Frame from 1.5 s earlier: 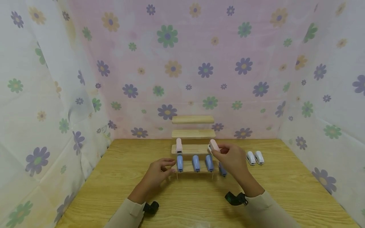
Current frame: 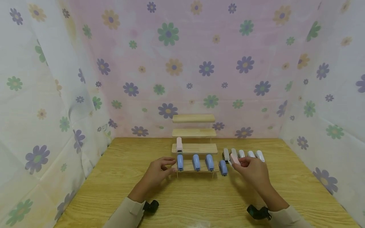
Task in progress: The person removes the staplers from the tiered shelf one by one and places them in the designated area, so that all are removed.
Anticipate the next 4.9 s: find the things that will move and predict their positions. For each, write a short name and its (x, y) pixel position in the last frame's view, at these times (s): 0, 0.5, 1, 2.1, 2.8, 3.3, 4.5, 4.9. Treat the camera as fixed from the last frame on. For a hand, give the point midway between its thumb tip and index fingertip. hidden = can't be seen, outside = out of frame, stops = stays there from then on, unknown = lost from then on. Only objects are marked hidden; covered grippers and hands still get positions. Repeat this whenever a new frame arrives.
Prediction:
pink mini stapler: (234, 160) (234, 165) stops
right hand: (239, 164) (239, 168) (238, 170) (236, 170) (237, 166) (234, 157) (202, 145) (190, 146)

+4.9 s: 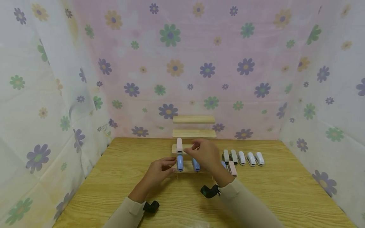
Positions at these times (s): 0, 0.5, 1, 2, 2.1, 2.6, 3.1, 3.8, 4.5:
pink mini stapler: (180, 144) (180, 144) (180, 144) (187, 145) (188, 146) (200, 147) (210, 150) (224, 153) (238, 158)
right hand: (190, 146) (182, 146) (181, 148) (189, 150) (191, 150) (204, 152) (214, 155) (229, 158) (242, 164)

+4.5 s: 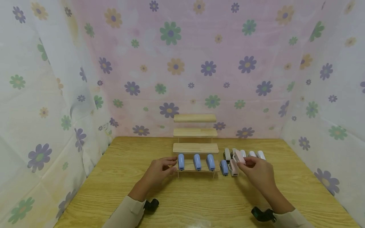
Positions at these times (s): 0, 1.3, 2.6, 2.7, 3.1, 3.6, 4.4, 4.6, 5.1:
pink mini stapler: (239, 157) (242, 167) stops
right hand: (243, 163) (248, 172) (247, 173) (247, 173) (249, 169) (243, 163) (225, 158) (222, 159) (218, 160)

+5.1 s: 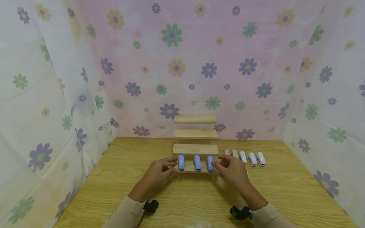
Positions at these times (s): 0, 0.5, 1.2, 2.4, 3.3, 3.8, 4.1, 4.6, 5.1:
blue mini stapler: (210, 164) (210, 163) (210, 162) (219, 163) (243, 157) (252, 158) (252, 161) (252, 167) (253, 169)
right hand: (218, 161) (213, 165) (215, 166) (225, 166) (249, 160) (258, 161) (258, 164) (258, 169) (259, 175)

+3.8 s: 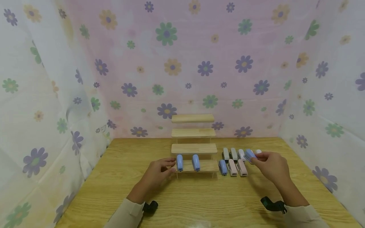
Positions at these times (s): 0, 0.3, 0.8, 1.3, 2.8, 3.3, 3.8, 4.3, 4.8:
blue mini stapler: (250, 156) (250, 159) (250, 165) (251, 167) stops
right hand: (256, 158) (256, 162) (257, 167) (258, 172) (258, 167) (254, 163) (242, 157) (226, 153) (213, 153)

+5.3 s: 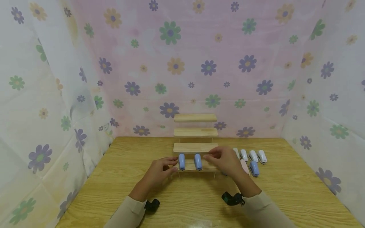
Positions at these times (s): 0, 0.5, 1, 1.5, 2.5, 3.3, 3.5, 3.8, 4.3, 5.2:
blue mini stapler: (198, 161) (198, 161) (198, 161) (198, 161) (202, 160) (219, 159) (224, 158) (231, 155) (248, 152) (264, 159)
right hand: (209, 156) (203, 160) (201, 162) (200, 164) (207, 162) (225, 162) (230, 161) (237, 158) (252, 154) (270, 162)

